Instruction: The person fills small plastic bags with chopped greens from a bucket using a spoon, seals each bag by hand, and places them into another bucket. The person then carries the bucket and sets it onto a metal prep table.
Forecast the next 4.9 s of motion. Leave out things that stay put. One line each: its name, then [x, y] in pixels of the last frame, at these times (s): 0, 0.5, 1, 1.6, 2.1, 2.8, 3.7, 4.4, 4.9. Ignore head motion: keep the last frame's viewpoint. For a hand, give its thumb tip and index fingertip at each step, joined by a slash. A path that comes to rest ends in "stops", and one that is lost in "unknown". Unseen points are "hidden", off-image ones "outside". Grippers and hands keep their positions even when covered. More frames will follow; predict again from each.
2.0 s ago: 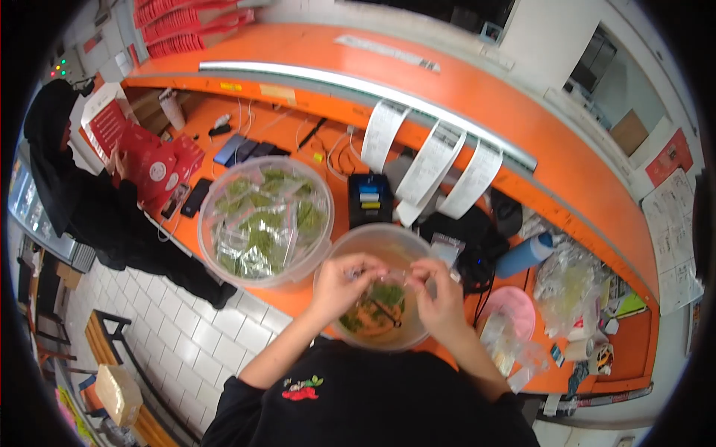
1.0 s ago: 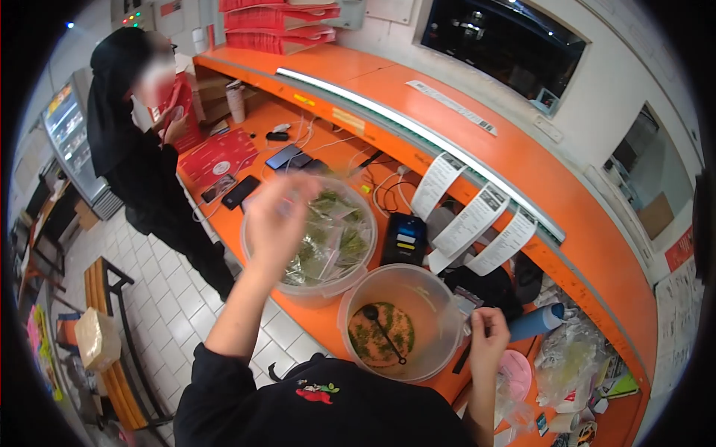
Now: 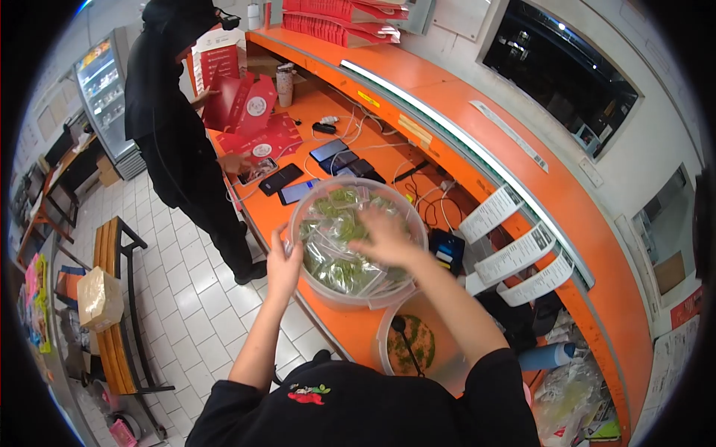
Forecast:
left hand: [300, 243]/[287, 225] [299, 244]/[286, 226] [301, 245]/[288, 225] [301, 245]/[288, 226] [303, 241]/[290, 222] [303, 241]/[290, 221] [337, 220]/[329, 191] [366, 302]/[381, 303] [398, 378]/[414, 381]
right hand: [350, 246]/[363, 209] [344, 256]/[363, 217] [322, 261]/[322, 215] [346, 279]/[334, 219] [356, 252]/[351, 203] [348, 260]/[342, 208] [388, 226]/[400, 201] [365, 367]/[370, 355] [439, 398]/[441, 396]

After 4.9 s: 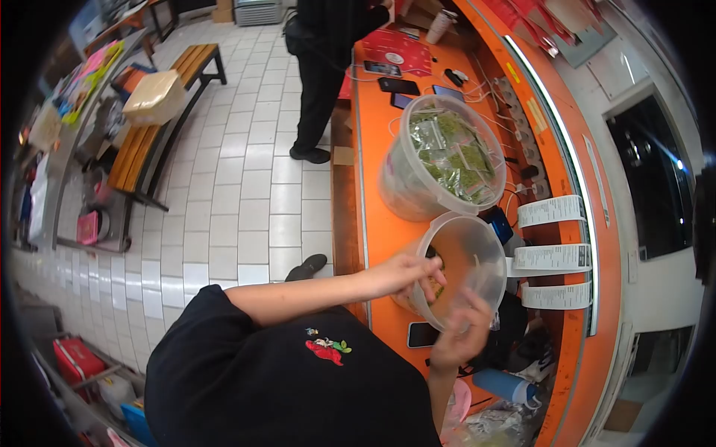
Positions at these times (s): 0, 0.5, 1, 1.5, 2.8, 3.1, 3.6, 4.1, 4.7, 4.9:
clear bucket of loose chopped greens: [456, 268] [456, 268] [456, 268] [456, 268] [456, 268] [456, 268] [456, 268] [455, 299] [456, 312] [452, 307]
black measuring spoon: [432, 255] [432, 255] [432, 255] [432, 255] [432, 255] [426, 272] [435, 265] [456, 295] [458, 272] [457, 272]
small clear zip bag: [434, 279] [416, 324] [443, 319] [451, 290] [461, 218] [429, 205] [431, 228] [416, 257] [409, 281] [403, 272]
left hand: [439, 262]/[441, 284] [410, 324]/[412, 326] [445, 336]/[440, 324] [447, 296]/[444, 284] [453, 242]/[471, 226] [431, 219]/[439, 201] [441, 244]/[439, 228] [425, 276]/[430, 258] [420, 295]/[430, 273] [417, 285]/[425, 263]
right hand: [462, 306]/[465, 305] [425, 328]/[430, 324] [455, 327]/[456, 334] [452, 294]/[451, 288] [493, 245]/[491, 247] [419, 283]/[427, 280] [424, 287]/[437, 274] [439, 314]/[445, 301] [441, 291]/[450, 284] [439, 292]/[450, 282]

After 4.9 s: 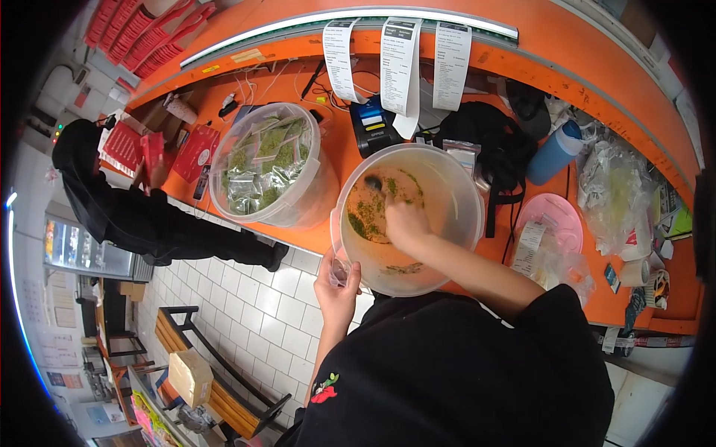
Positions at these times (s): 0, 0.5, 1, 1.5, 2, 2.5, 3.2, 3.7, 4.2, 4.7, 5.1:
clear bucket of loose chopped greens: [407, 220] [419, 228] [416, 223] [415, 222] [416, 224] [422, 226] [418, 221] [403, 206] [392, 192] stops
black measuring spoon: [381, 192] [402, 201] [413, 182] [401, 238] [416, 203] [419, 235] [373, 231] [388, 220] [404, 204] [410, 188] [407, 186]
small clear zip bag: [338, 272] [346, 268] [341, 258] [338, 254] [340, 258] [349, 262] [343, 261] [329, 253] [290, 238] [342, 193] [373, 187]
left hand: [357, 261]/[341, 243] [365, 264]/[350, 240] [360, 256]/[346, 231] [357, 251]/[344, 228] [359, 255]/[345, 230] [368, 259]/[353, 233] [363, 258]/[350, 237] [349, 245]/[336, 229] [318, 242]/[287, 219] [368, 207]/[341, 177] [389, 200]/[367, 177]
right hand: [396, 220]/[392, 200] [413, 224]/[412, 214] [423, 216]/[422, 202] [408, 245]/[404, 226] [424, 224]/[424, 214] [424, 249]/[424, 252] [378, 245]/[377, 244] [385, 219]/[375, 216] [417, 209]/[413, 209] [416, 192]/[411, 184] [406, 193]/[403, 184]

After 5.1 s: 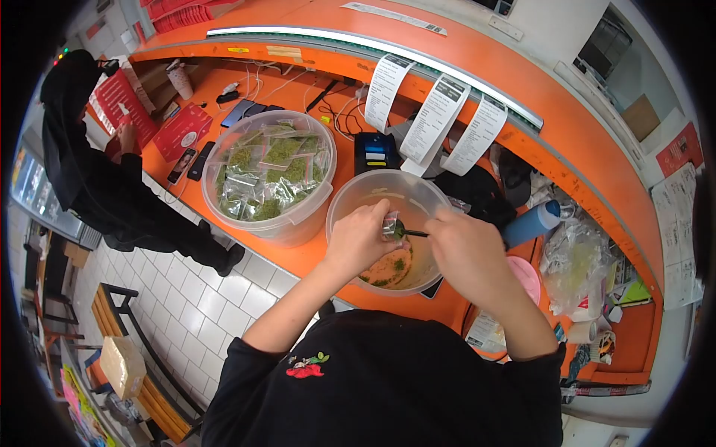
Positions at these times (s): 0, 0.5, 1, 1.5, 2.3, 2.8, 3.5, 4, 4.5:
large clear bucket of bagged greens: [270, 177] [270, 177] [270, 177] [270, 177] [270, 177] [270, 177] [270, 183] [185, 337] outside
black measuring spoon: [417, 234] [418, 217] [398, 234] [380, 250] [380, 250] [380, 250] [380, 250] hidden hidden
small clear zip bag: [390, 228] [381, 214] [384, 215] [369, 222] [379, 261] [176, 143] hidden hidden hidden
small clear zip bag: hidden hidden hidden hidden hidden hidden [272, 424] [343, 443] outside
left hand: [402, 244]/[387, 217] [402, 229]/[383, 213] [404, 235]/[383, 200] [359, 217]/[358, 202] [374, 254]/[377, 247] [196, 179]/[188, 172] [268, 425]/[262, 421] [342, 440]/[347, 440] outside
right hand: [435, 244]/[432, 235] [441, 238]/[437, 225] [399, 227]/[400, 222] [407, 226]/[400, 216] [390, 255]/[395, 251] [454, 252]/[456, 253] [309, 145]/[308, 144] [197, 288]/[190, 278] [135, 441]/[134, 439]

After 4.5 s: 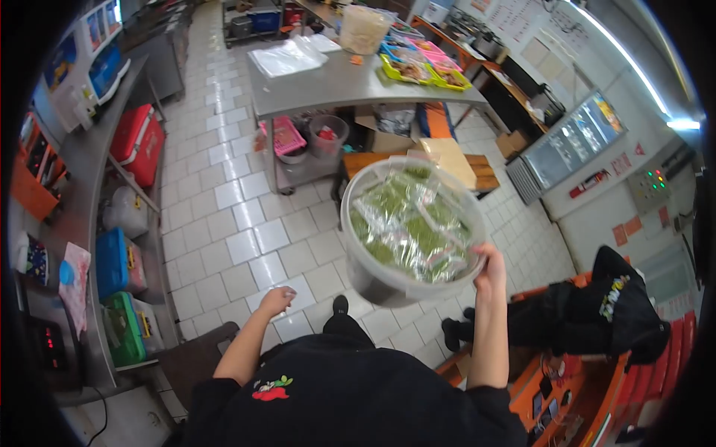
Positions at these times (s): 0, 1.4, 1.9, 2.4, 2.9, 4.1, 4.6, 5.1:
large clear bucket of bagged greens: [412, 231] [369, 57] [369, 57] [369, 57] [369, 57] [369, 57] [369, 57] hidden
small clear zip bag: [289, 296] hidden [297, 173] [307, 212] [326, 228] hidden hidden hidden
left hand: [292, 297]/[292, 297] [190, 138]/[189, 138] [301, 180]/[301, 185] [349, 112]/[356, 109] [374, 60]/[393, 55] [434, 135]/[435, 138] [292, 331]/[300, 359] [343, 428]/outside
right hand: [478, 248]/[476, 242] [338, 241]/[349, 246] [293, 161]/[298, 165] [320, 204]/[322, 203] [330, 226]/[328, 226] [296, 295]/[290, 300] [270, 358]/[267, 363] [245, 362]/[238, 361]

